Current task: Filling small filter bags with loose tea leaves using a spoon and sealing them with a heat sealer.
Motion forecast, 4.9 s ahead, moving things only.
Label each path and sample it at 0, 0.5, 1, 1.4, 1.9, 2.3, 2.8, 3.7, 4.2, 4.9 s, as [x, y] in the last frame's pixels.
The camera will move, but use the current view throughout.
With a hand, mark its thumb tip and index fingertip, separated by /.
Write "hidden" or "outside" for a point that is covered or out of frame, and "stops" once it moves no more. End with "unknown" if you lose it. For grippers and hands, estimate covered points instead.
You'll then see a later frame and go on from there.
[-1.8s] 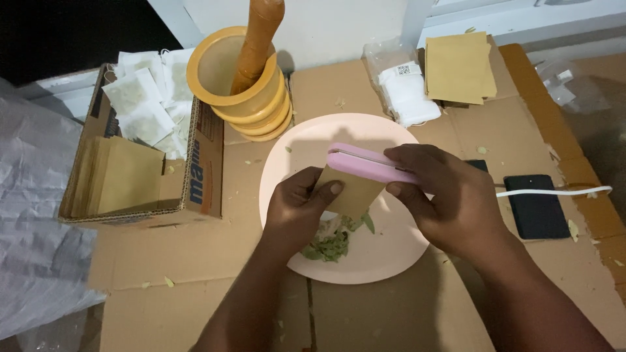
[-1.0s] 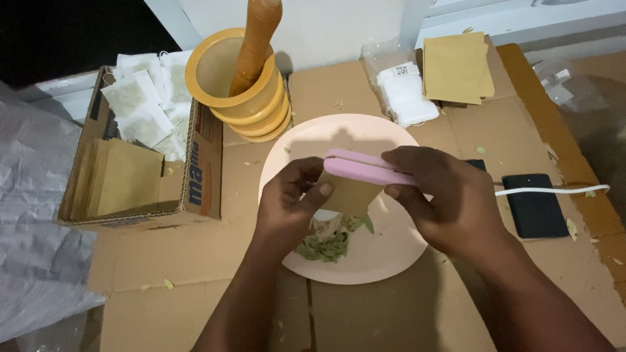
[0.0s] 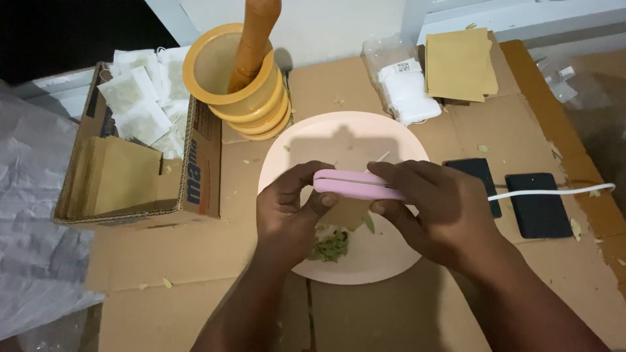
pink heat sealer: [396, 189] [398, 187] [411, 174] [412, 173] [410, 174] [410, 174] [410, 174] [411, 174] [409, 177] [407, 179]
brown paper sachet: [344, 207] [348, 206] [351, 191] [352, 190] [351, 191] [351, 191] [351, 190] [351, 191] [350, 196] [350, 199]
left hand: [333, 193]/[331, 172] [339, 194]/[331, 166] [335, 188]/[339, 182] [339, 193]/[340, 184] stops
right hand: [378, 201]/[374, 167] [380, 196]/[378, 169] [396, 181]/[396, 154] [396, 182]/[399, 155] [395, 185]/[397, 153] [397, 186]/[396, 157] [397, 184]/[396, 158] [397, 185]/[397, 157] [395, 187]/[394, 157] [392, 190]/[391, 159]

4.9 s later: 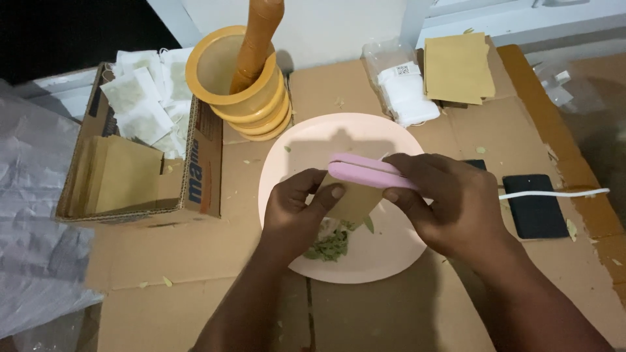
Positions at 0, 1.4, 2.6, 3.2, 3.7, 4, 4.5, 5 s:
pink heat sealer: [406, 179] [403, 180] [404, 179] [402, 180] [421, 171] [507, 134] [518, 138] [509, 140]
brown paper sachet: [350, 198] [349, 201] [349, 201] [348, 201] [341, 192] [333, 182] stops
left hand: [338, 187]/[343, 185] [339, 188]/[343, 186] [339, 190]/[346, 184] [340, 189]/[345, 189] [334, 184]/[338, 180] [320, 175]/[325, 159] stops
right hand: [391, 189]/[390, 159] [388, 193]/[390, 161] [389, 192]/[389, 160] [388, 191]/[389, 162] [402, 194]/[405, 142] [488, 151]/[497, 102] [503, 167]/[507, 143] [507, 138]/[499, 153]

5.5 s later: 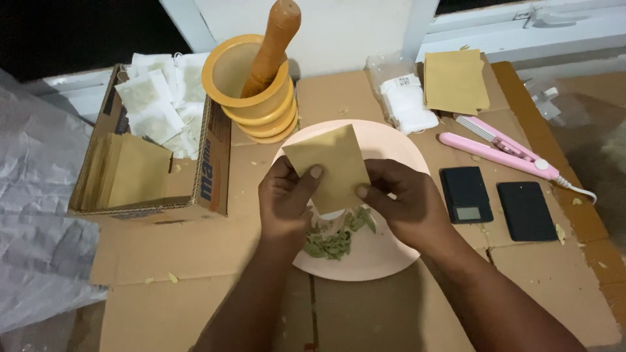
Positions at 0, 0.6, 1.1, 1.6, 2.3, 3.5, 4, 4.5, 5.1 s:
brown paper sachet: [329, 169] [344, 180] [346, 186] [293, 147] [96, 161] [136, 165] [139, 164] [148, 169] [148, 169]
left hand: [319, 163]/[315, 159] [310, 176]/[311, 159] [313, 175]/[316, 161] [246, 157]/[238, 141] [54, 199]/[44, 186] [112, 199]/[113, 190] [111, 197]/[116, 188] [116, 111]/[125, 102] [135, 100]/[138, 78]
right hand: [358, 188]/[355, 167] [382, 178]/[376, 154] [380, 178]/[373, 159] [384, 166]/[386, 138] [370, 173]/[367, 153] [374, 177]/[371, 157] [374, 177]/[371, 157] [379, 174]/[378, 154] [384, 176]/[382, 158]

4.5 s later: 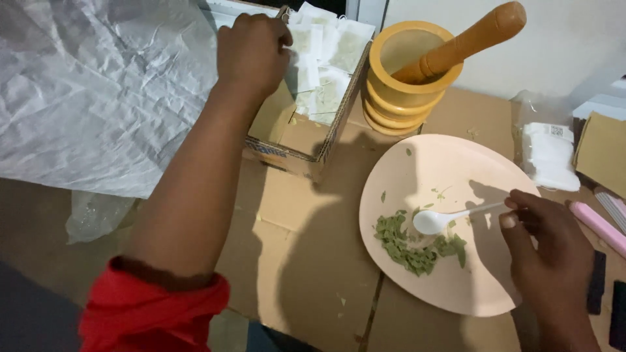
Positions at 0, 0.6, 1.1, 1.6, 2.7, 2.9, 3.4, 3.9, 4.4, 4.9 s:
white drawstring tea bag: [300, 41] [300, 39] outside [468, 189] [492, 215] [494, 216] [494, 219] [493, 234] stops
left hand: [277, 50]/[286, 45] [283, 45]/[295, 26] [292, 5]/[261, 3] [447, 181]/[446, 196] [479, 209]/[479, 209] [481, 209]/[484, 210] [473, 210]/[473, 208] [485, 227]/[482, 216] [476, 225]/[474, 224] [486, 228]/[481, 222]
right hand: [510, 216]/[515, 195] [510, 220]/[517, 201] [518, 219]/[525, 204] [511, 222]/[520, 203] [517, 220]/[522, 230] [516, 220]/[521, 227] [524, 229]/[549, 202] [506, 234]/[521, 214] [514, 235]/[522, 212] [520, 235]/[528, 213]

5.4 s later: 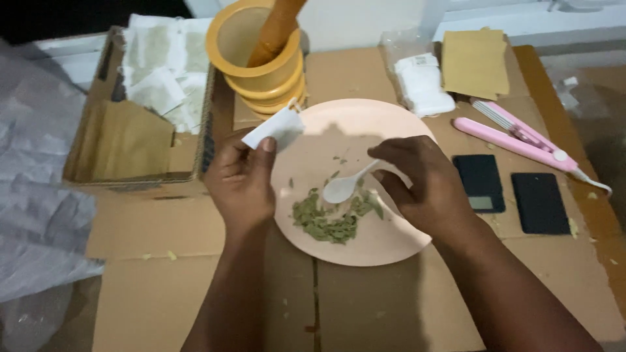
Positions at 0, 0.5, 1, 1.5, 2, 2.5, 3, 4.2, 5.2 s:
white drawstring tea bag: [276, 130] [275, 134] [269, 133] [269, 136] [266, 138] [267, 134] [271, 136] [271, 137] [264, 133]
white plastic spoon: [353, 180] [343, 178] [314, 231] [341, 233] [364, 208] [357, 231] [344, 204] [336, 198] [333, 148]
pile of green tea leaves: [332, 218] [332, 218] [331, 217] [342, 200] [342, 192] [346, 191] [343, 191] [344, 191] [348, 191]
left hand: [270, 141]/[263, 138] [267, 140]/[260, 136] [255, 142]/[255, 141] [255, 146]/[257, 147] [253, 147]/[255, 145] [255, 143]/[256, 143] [263, 141]/[259, 143] [262, 140]/[260, 146] [257, 139]/[253, 139]
right hand: [380, 169]/[373, 150] [372, 166]/[373, 165] [361, 238]/[344, 223] [389, 251]/[369, 229] [419, 223]/[400, 201] [404, 231]/[386, 224] [390, 214]/[367, 200] [375, 203]/[360, 189] [357, 159]/[351, 150]

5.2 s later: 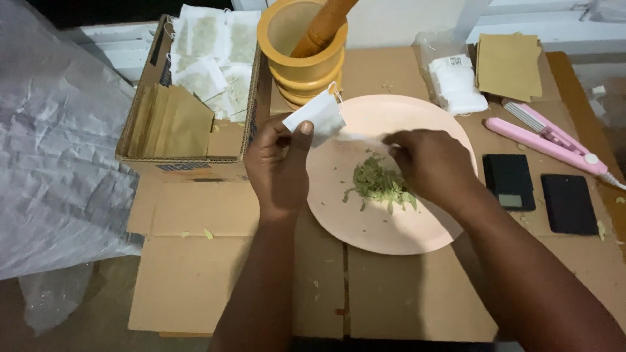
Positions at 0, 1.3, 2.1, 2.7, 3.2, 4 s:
white drawstring tea bag: [315, 118] [328, 125] [356, 144] [399, 164] stops
white plastic spoon: [369, 140] [404, 152] [395, 154] [369, 149] stops
left hand: [308, 123]/[303, 124] [320, 128]/[316, 129] [346, 143]/[342, 137] [395, 172]/[390, 155] [388, 173]/[388, 169] [398, 170]/[400, 162]
right hand: [394, 150]/[387, 143] [441, 164]/[426, 150] [419, 158]/[413, 143] [417, 161]/[419, 142] [425, 159]/[424, 142] [540, 216]/[543, 205]

